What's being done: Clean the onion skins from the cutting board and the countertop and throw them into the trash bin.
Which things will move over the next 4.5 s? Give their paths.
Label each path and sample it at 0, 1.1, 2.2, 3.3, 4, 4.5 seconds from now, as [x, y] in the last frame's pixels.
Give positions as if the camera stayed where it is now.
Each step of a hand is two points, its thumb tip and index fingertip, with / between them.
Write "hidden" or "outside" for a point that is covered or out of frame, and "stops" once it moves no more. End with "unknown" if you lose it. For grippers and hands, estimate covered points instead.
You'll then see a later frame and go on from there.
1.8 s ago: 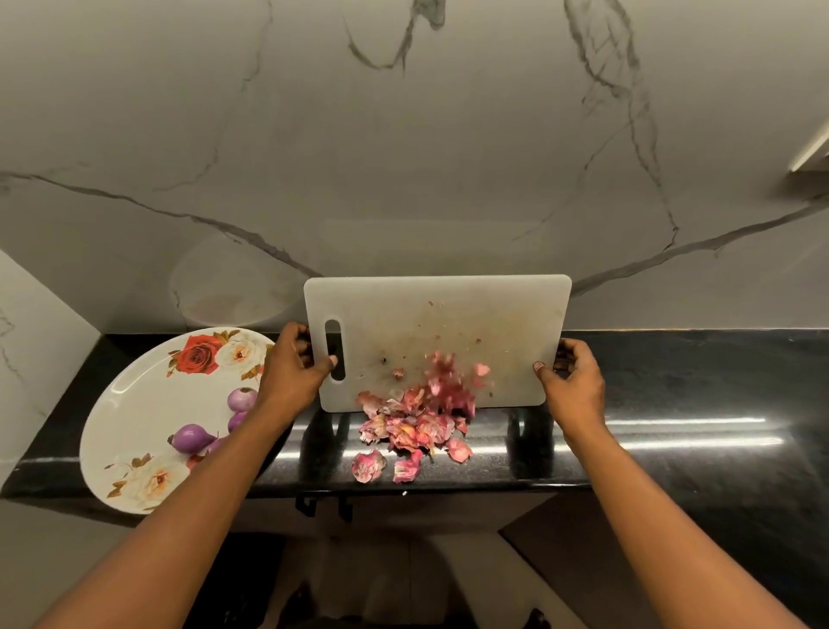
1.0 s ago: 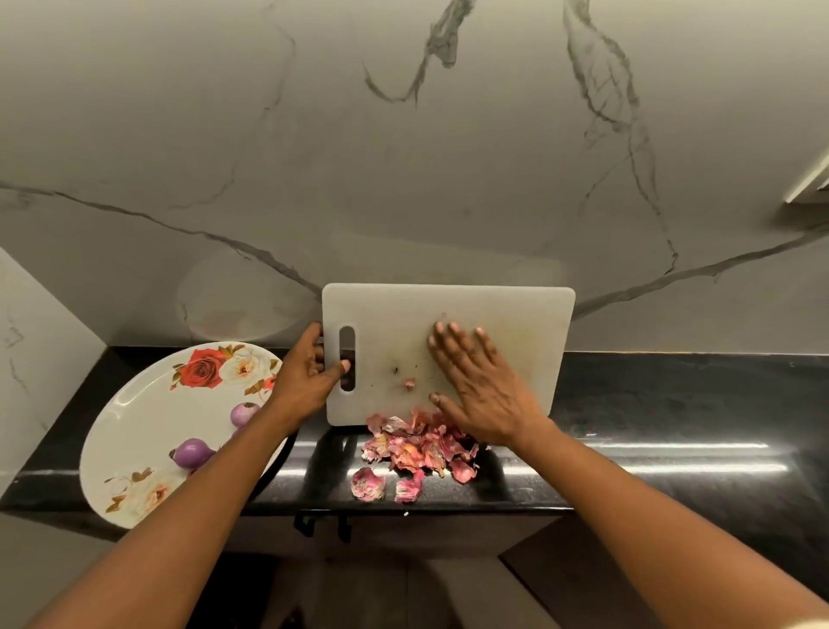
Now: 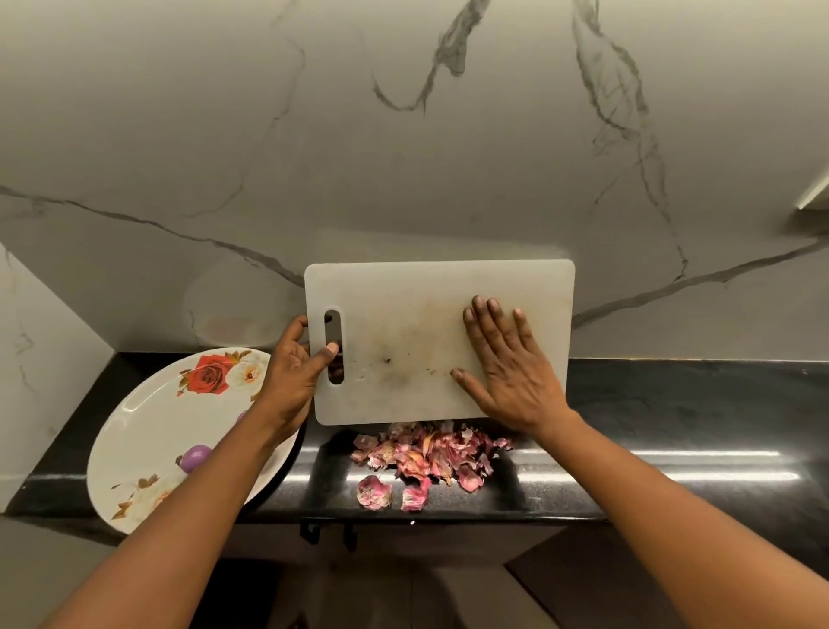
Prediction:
white plastic cutting board: [440, 342] [439, 336] [456, 343] [572, 390] [489, 357] [636, 426]
left hand: [337, 347]/[329, 322] [337, 343]/[328, 315] [356, 347]/[348, 318] [477, 369]/[476, 339] [394, 349]/[387, 316] [533, 396]/[533, 365]
right hand: [460, 370]/[475, 309] [467, 456]/[456, 393] [457, 480]/[433, 427] [630, 498]/[672, 446] [491, 484]/[501, 423] [625, 478]/[638, 441]

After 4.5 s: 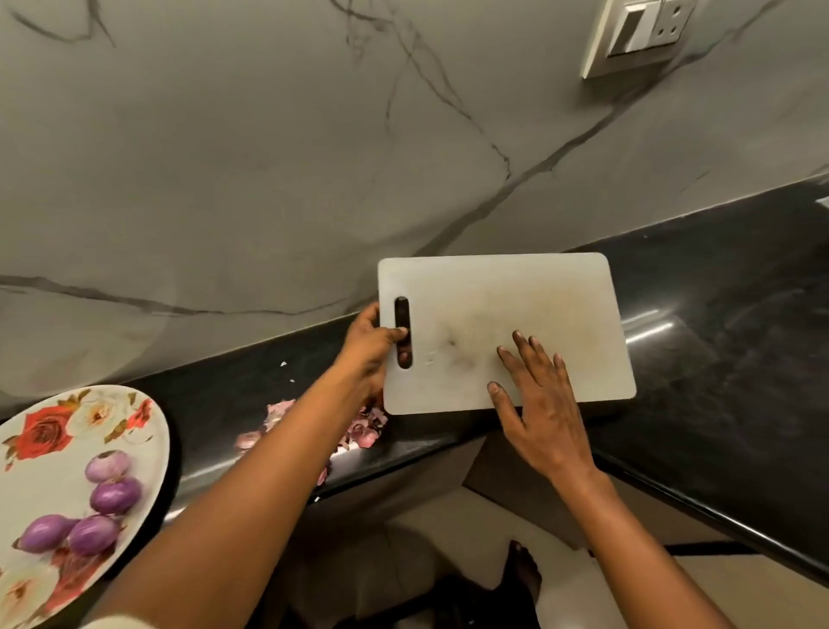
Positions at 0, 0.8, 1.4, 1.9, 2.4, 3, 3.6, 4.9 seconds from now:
white plastic cutting board: [504, 332] [562, 364] stops
large bunch of pink onion skins: [352, 431] [352, 431] [352, 431] [310, 428] [302, 418] [275, 397] [77, 597] outside
left hand: [403, 336]/[399, 306] [473, 358]/[467, 356] [306, 473]/[267, 400] [314, 492]/[246, 408] [308, 447]/[298, 398] [267, 421]/[275, 398] [71, 628]/[69, 599] outside
right hand: [498, 385]/[505, 346] [530, 408]/[540, 376] [399, 416]/[405, 365] [314, 468]/[331, 370] [316, 432]/[292, 392] [301, 406]/[258, 397] [99, 602]/outside outside

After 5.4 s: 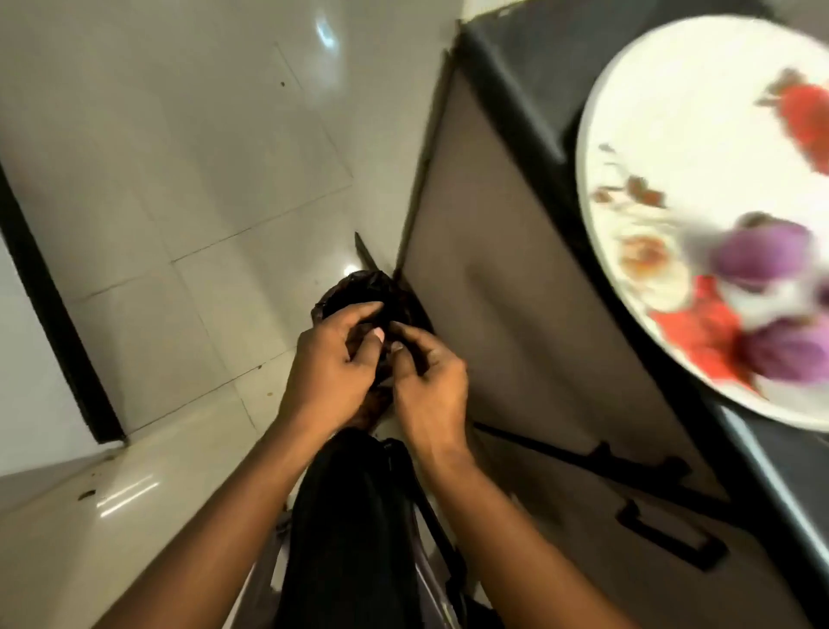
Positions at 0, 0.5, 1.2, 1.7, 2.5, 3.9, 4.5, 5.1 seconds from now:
left hand: [375, 329]/[379, 298] outside outside outside outside outside outside outside
right hand: [402, 349]/[392, 321] outside outside outside outside outside outside outside

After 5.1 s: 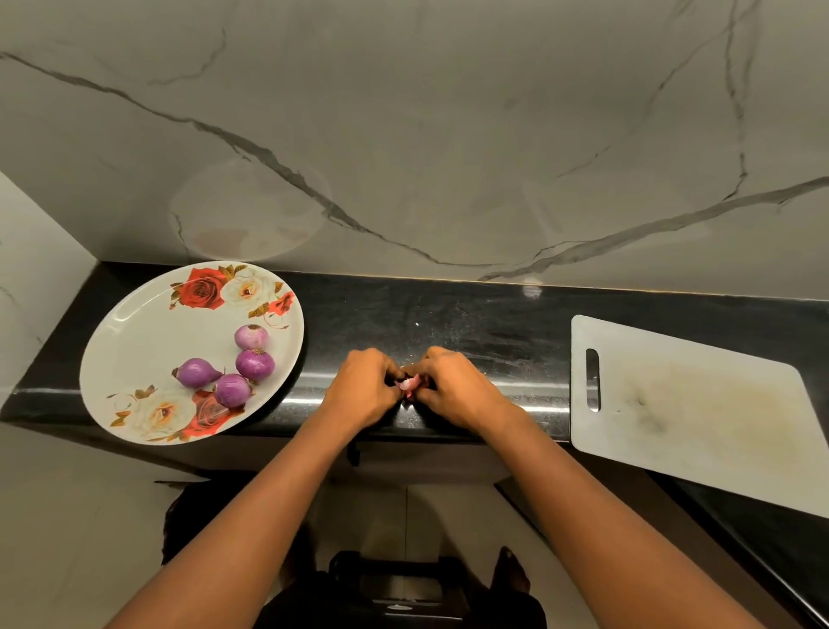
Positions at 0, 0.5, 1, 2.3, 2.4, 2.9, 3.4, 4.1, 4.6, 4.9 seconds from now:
small bunch of pink onion skins: [409, 385] [409, 374] [360, 314] [166, 527] [166, 525] hidden hidden hidden hidden hidden
left hand: [413, 383]/[409, 381] [392, 388]/[398, 394] [342, 332]/[352, 320] [172, 537]/[168, 530] [168, 540]/[168, 532] [123, 542]/[123, 533] [161, 511]/[155, 499] [387, 395]/[386, 369] [354, 381]/[351, 355] [350, 385]/[348, 358]
right hand: [410, 390]/[402, 378] [422, 384]/[409, 393] [364, 321]/[370, 330] [179, 516]/[172, 519] [176, 513]/[171, 519] [146, 522]/[138, 521] [180, 504]/[160, 498] [429, 406]/[450, 355] [381, 404]/[390, 349] [401, 355]/[419, 309]

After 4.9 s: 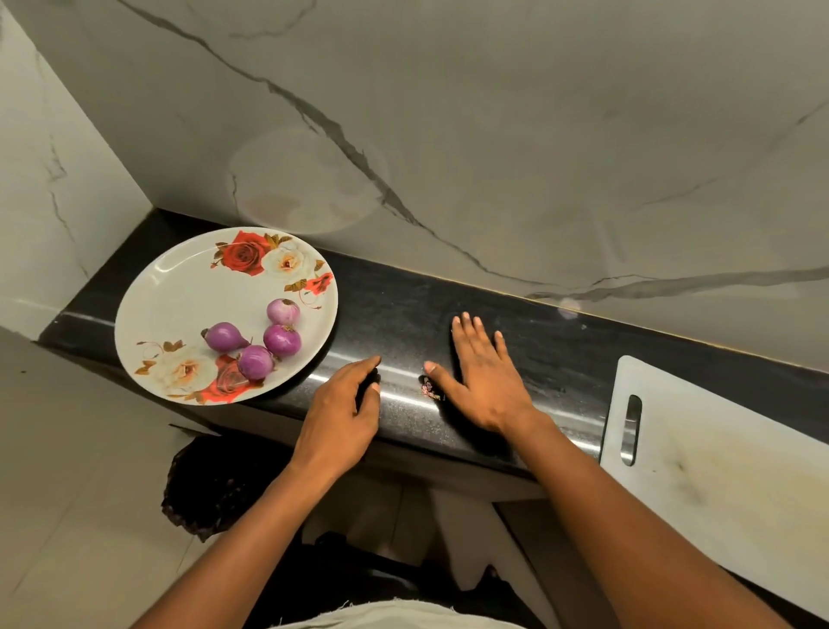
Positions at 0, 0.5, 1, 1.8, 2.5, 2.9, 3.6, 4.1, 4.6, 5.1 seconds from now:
tiny onion skin crumbs: [430, 390] [426, 385] [426, 385] [426, 385] [426, 385] [426, 385] [414, 375] [389, 376] [355, 389] [345, 386]
left hand: [374, 383]/[377, 354] [395, 394]/[397, 358] [390, 393]/[389, 356] [365, 360]/[406, 365] [335, 352]/[373, 356] [334, 349]/[369, 353] [341, 351]/[371, 355] [353, 353]/[396, 359] [334, 351]/[376, 356] [323, 350]/[363, 351]
right hand: [431, 362]/[458, 317] [427, 430]/[444, 367] [394, 436]/[418, 374] [415, 385]/[397, 368] [423, 425]/[460, 373] [428, 388]/[436, 348] [418, 375]/[421, 370] [393, 371]/[390, 371] [419, 387]/[428, 348] [392, 412]/[423, 358]

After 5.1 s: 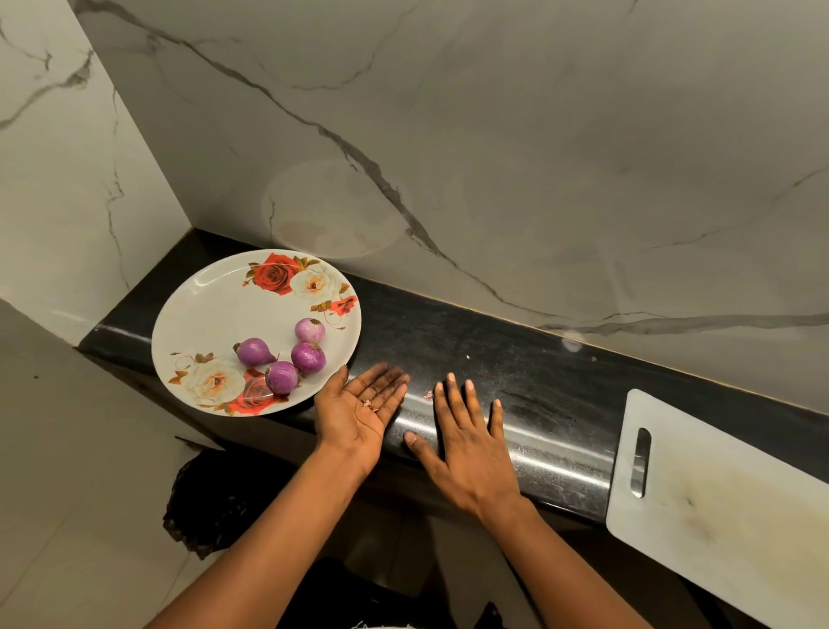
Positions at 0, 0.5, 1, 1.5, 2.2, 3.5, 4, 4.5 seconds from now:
tiny onion skin crumbs: [368, 405] [364, 404] [369, 411] [386, 413] [366, 405] [379, 410] [375, 410] [366, 410]
left hand: [348, 368]/[385, 372] [342, 368]/[380, 371] [353, 376]/[386, 380] [364, 374]/[404, 382] [345, 368]/[383, 371] [361, 371]/[399, 376] [356, 372]/[396, 377] [348, 371]/[386, 376]
right hand: [411, 432]/[441, 381] [402, 429]/[423, 379] [432, 397]/[425, 380] [394, 401]/[391, 382] [426, 404]/[421, 391] [427, 362]/[424, 381] [421, 391]/[421, 374] [449, 378]/[470, 343]

